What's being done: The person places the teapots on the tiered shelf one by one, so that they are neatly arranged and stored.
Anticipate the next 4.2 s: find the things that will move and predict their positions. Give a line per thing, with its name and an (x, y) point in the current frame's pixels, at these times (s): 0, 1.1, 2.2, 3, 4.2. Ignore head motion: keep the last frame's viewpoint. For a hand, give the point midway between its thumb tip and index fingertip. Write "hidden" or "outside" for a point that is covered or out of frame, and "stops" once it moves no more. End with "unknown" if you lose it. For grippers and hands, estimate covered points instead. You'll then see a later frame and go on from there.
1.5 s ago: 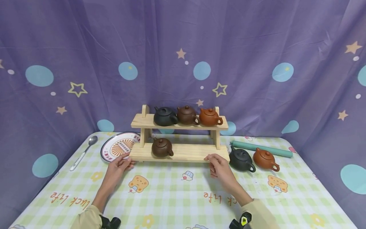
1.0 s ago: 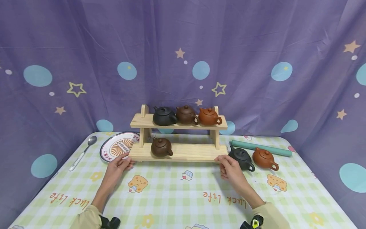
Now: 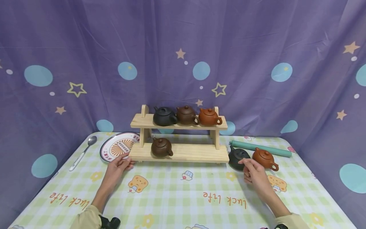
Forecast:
right hand: (237, 161) (252, 161) (247, 166) (245, 166) (249, 165)

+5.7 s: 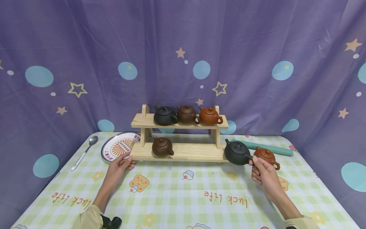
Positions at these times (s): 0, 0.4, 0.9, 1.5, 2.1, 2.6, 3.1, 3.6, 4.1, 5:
black clay teapot: (237, 152) (233, 153) (227, 152) (218, 152) (210, 151) (204, 150) (200, 150) (195, 149) (192, 150) (188, 148)
right hand: (247, 161) (243, 160) (237, 160) (228, 159) (220, 157) (214, 156) (209, 155) (204, 155) (200, 155) (195, 153)

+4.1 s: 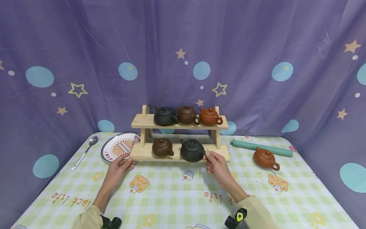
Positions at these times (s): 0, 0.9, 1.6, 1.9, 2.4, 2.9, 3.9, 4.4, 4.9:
right hand: (200, 156) (195, 154) (193, 153) (192, 154) (191, 154) (194, 152) (212, 153) (224, 155) (240, 156)

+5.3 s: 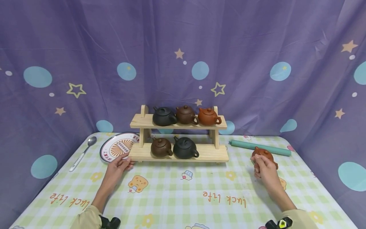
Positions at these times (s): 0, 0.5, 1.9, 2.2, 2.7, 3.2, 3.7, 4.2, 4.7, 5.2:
right hand: (249, 157) (260, 158) (275, 161) (276, 162) (274, 164) (271, 165) (268, 164) stops

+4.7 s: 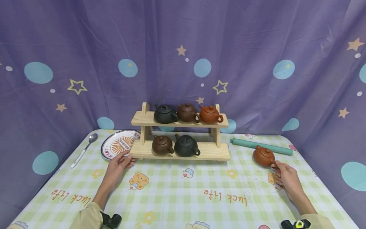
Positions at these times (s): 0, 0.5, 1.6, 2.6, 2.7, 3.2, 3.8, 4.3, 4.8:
orange-red clay teapot: (264, 156) (263, 157) (257, 157) (250, 153) (249, 153) (246, 152) (239, 149) (233, 148) (229, 147)
right hand: (269, 164) (268, 164) (264, 163) (258, 159) (258, 158) (254, 157) (248, 154) (242, 153) (238, 153)

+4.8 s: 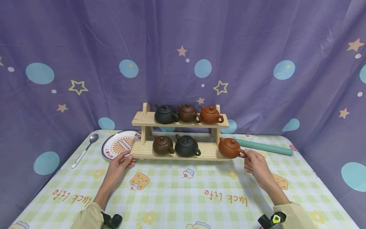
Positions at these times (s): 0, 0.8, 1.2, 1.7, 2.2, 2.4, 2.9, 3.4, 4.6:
orange-red clay teapot: (229, 148) (221, 148) (218, 148) (215, 148) (213, 148) (212, 148) (211, 148) (210, 147) hidden
right hand: (239, 153) (230, 153) (227, 154) (222, 153) (221, 153) (220, 153) (218, 152) (217, 152) unknown

